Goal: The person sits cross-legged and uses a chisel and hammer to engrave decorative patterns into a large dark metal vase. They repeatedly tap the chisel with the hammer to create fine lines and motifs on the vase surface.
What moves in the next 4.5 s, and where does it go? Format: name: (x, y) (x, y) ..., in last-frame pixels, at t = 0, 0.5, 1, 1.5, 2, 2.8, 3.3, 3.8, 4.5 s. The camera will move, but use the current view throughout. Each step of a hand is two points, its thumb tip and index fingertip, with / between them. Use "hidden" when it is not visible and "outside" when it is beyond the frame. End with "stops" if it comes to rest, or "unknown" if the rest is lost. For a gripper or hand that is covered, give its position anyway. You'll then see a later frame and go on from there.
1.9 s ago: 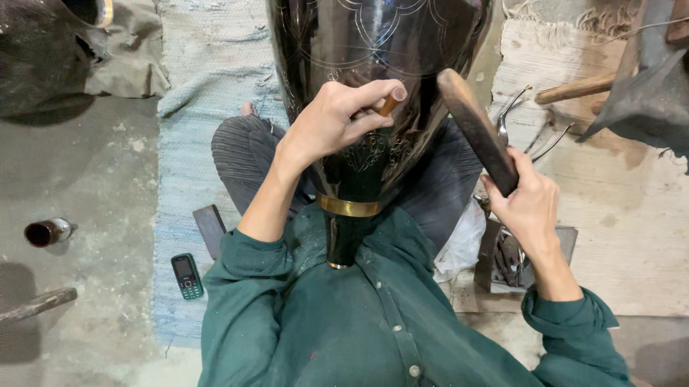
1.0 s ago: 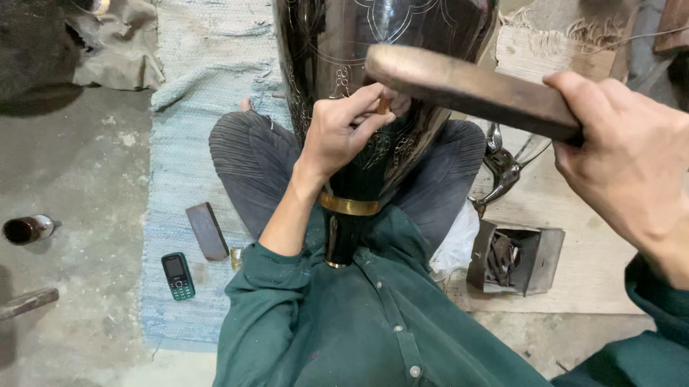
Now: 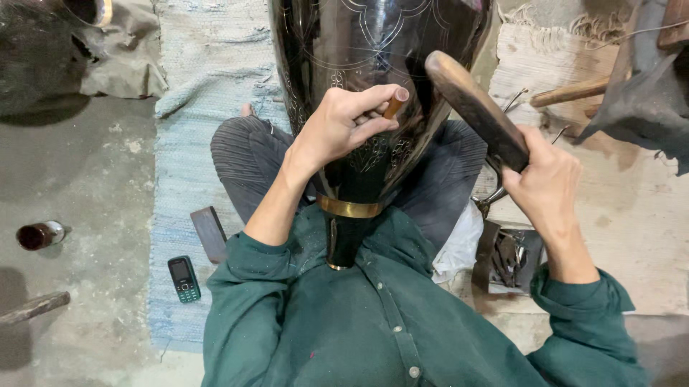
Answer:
orange-handled chisel: (392, 108) (421, 129) (420, 134) (407, 115) (394, 116) (340, 113) (338, 122) (385, 105) (362, 95)
flat wooden mallet stick: (481, 115) (510, 158) (490, 177) (479, 175) (541, 134) (447, 74) (418, 86) (516, 97) (477, 138)
left hand: (395, 122)/(404, 88) (412, 138)/(441, 118) (411, 140)/(440, 124) (403, 133)/(428, 109) (390, 127)/(414, 99) (358, 115)/(338, 98) (362, 114)/(349, 110) (389, 124)/(397, 92) (375, 106)/(366, 75)
right hand: (508, 159)/(514, 130) (503, 183)/(519, 169) (483, 196)/(503, 186) (475, 202)/(491, 182) (505, 168)/(524, 150) (538, 103)/(518, 43) (522, 85)/(492, 45) (533, 146)/(544, 117) (488, 175)/(506, 150)

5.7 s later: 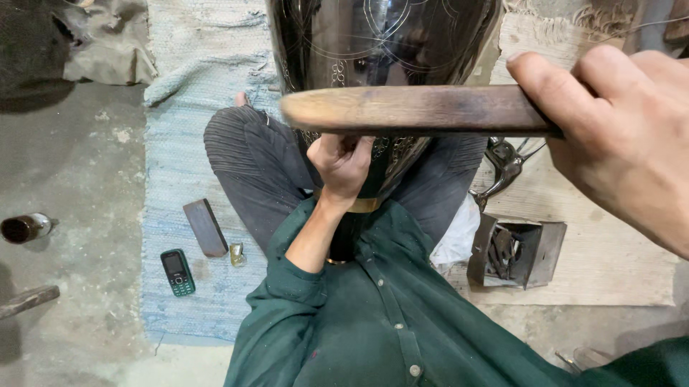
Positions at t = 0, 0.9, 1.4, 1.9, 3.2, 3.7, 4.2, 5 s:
orange-handled chisel: hidden hidden hidden (358, 120) (402, 103) (405, 107) (399, 66) (480, 86)
flat wooden mallet stick: (436, 111) (443, 130) (447, 144) (486, 86) (548, 70) (502, 108) (532, 119) (545, 111)
left hand: (373, 124)/(358, 121) (363, 133)/(358, 120) (371, 138)/(375, 127) (380, 117)/(364, 114) (411, 116)/(409, 84) (413, 120)/(404, 100) (413, 79)/(411, 51) (469, 103)/(502, 67)
right hand: (553, 110)/(517, 68) (560, 116)/(523, 96) (571, 141)/(539, 108) (586, 119)/(570, 60) (560, 116)/(588, 82) (562, 129)/(569, 104) (495, 163)/(516, 149) (539, 158)/(564, 141)

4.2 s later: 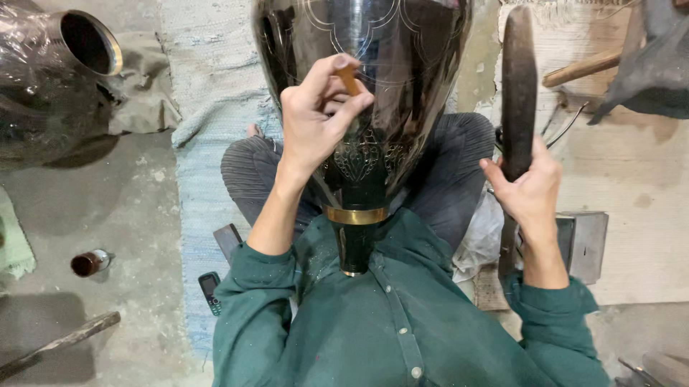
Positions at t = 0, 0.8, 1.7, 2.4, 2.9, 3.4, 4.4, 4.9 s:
orange-handled chisel: (350, 82) (438, 86) (438, 110) (430, 124) (363, 31) (358, 90) (362, 94) hidden
flat wooden mallet stick: (518, 108) (523, 99) (486, 167) (487, 190) (493, 175) (473, 106) (452, 36) (439, 79)
left hand: (367, 91)/(357, 66) (432, 104)/(454, 64) (423, 122)/(449, 107) (413, 131)/(453, 120) (386, 59)/(391, 31) (373, 98)/(361, 73) (371, 99)/(361, 80) (369, 106)/(358, 101)
right hand: (486, 158)/(507, 142) (527, 148)/(548, 127) (465, 193)/(489, 179) (455, 209)/(475, 202) (464, 210)/(485, 195) (492, 153)/(505, 119) (557, 71)/(546, 22) (557, 94)/(535, 41)

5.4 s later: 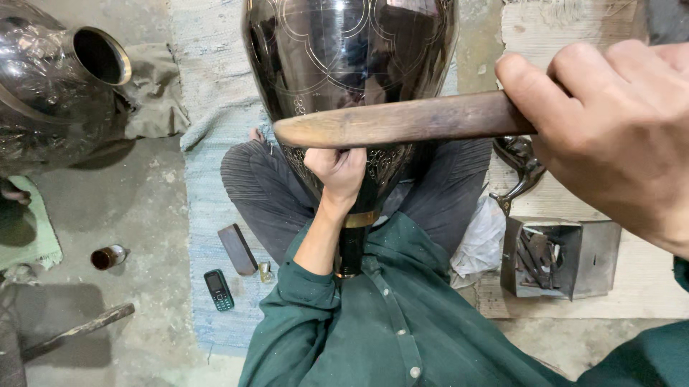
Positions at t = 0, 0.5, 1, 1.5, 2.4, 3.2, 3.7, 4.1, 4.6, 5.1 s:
orange-handled chisel: hidden hidden (324, 98) (410, 96) (428, 123) (420, 137) (376, 94) (359, 95) hidden hidden
flat wooden mallet stick: (420, 119) (396, 128) (478, 113) (469, 149) (482, 177) (463, 185) (463, 156) (481, 92) (428, 78) (407, 93)
left hand: (358, 130)/(352, 120) (366, 126)/(358, 116) (352, 98)/(336, 87) (409, 121)/(424, 78) (411, 132)/(447, 116) (399, 147)/(441, 132) (389, 106)/(382, 76) (371, 101)/(360, 74) (361, 104)/(349, 98) (356, 114)/(347, 115)
right hand: (542, 97)/(507, 66) (506, 100)/(494, 78) (531, 144)/(543, 121) (466, 189)/(486, 154) (465, 209)/(487, 190) (455, 212)/(479, 193) (472, 204)/(487, 170) (522, 133)/(529, 99) (536, 99)/(506, 45) (520, 102)/(491, 52)

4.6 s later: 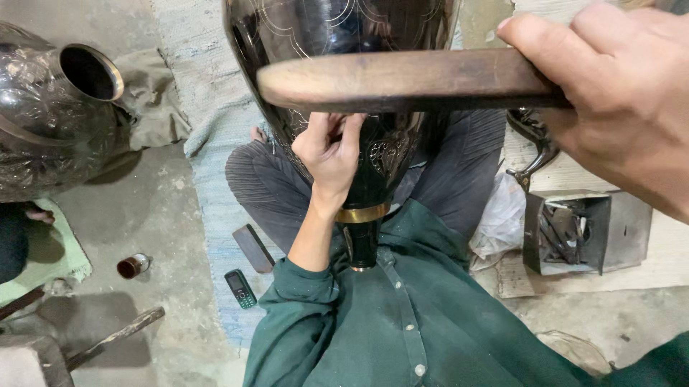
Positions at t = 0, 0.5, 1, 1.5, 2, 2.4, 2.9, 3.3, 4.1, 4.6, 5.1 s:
orange-handled chisel: hidden hidden hidden (315, 112) (402, 98) (410, 108) (407, 96) (402, 100) (365, 103) (362, 92) (387, 94)
flat wooden mallet stick: (425, 81) (402, 101) (397, 130) (473, 122) (465, 146) (491, 142) (476, 122) (531, 81) (475, 73) (515, 92) (483, 93)
left hand: (358, 107)/(344, 103) (355, 116)/(345, 118) (368, 128)/(355, 115) (336, 109)/(317, 97) (399, 121)/(420, 75) (400, 123)/(425, 82) (405, 117)/(419, 76) (404, 118)/(411, 84) (376, 108)/(363, 82) (377, 104)/(364, 72) (391, 110)/(394, 71)
right hand: (549, 93)/(510, 38) (531, 100)/(493, 50) (521, 110)/(502, 73) (556, 151)/(552, 114) (470, 188)/(489, 160) (504, 168)/(520, 152) (496, 170)/(511, 134) (540, 124)/(566, 97) (552, 111)/(563, 80) (502, 146)/(529, 119) (509, 137)/(521, 113)

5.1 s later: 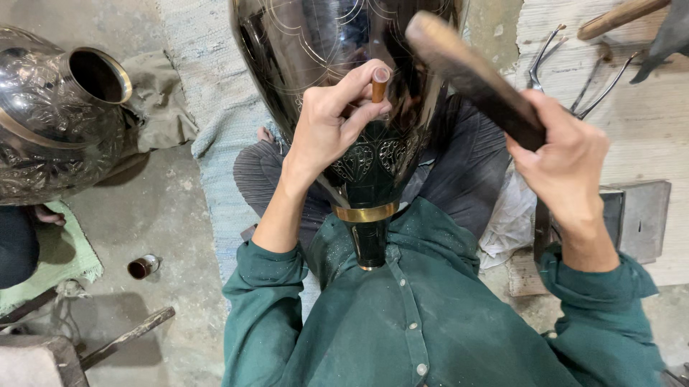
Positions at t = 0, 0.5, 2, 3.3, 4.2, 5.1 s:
orange-handled chisel: (379, 90) (374, 94) (418, 102) (404, 108) (370, 104) (351, 112)
flat wooden mallet stick: (481, 84) (472, 69) (493, 138) (481, 121) (477, 75) (468, 89)
left hand: (385, 105)/(384, 66) (384, 102)/(373, 75) (412, 120)/(436, 84) (405, 126)/(421, 89) (381, 109)/(369, 96) (377, 112)/(357, 102)
right hand: (510, 127)/(522, 102) (551, 109)/(543, 53) (505, 174)/(522, 145) (529, 153)/(525, 120) (559, 117)/(547, 56) (549, 122)/(543, 73)

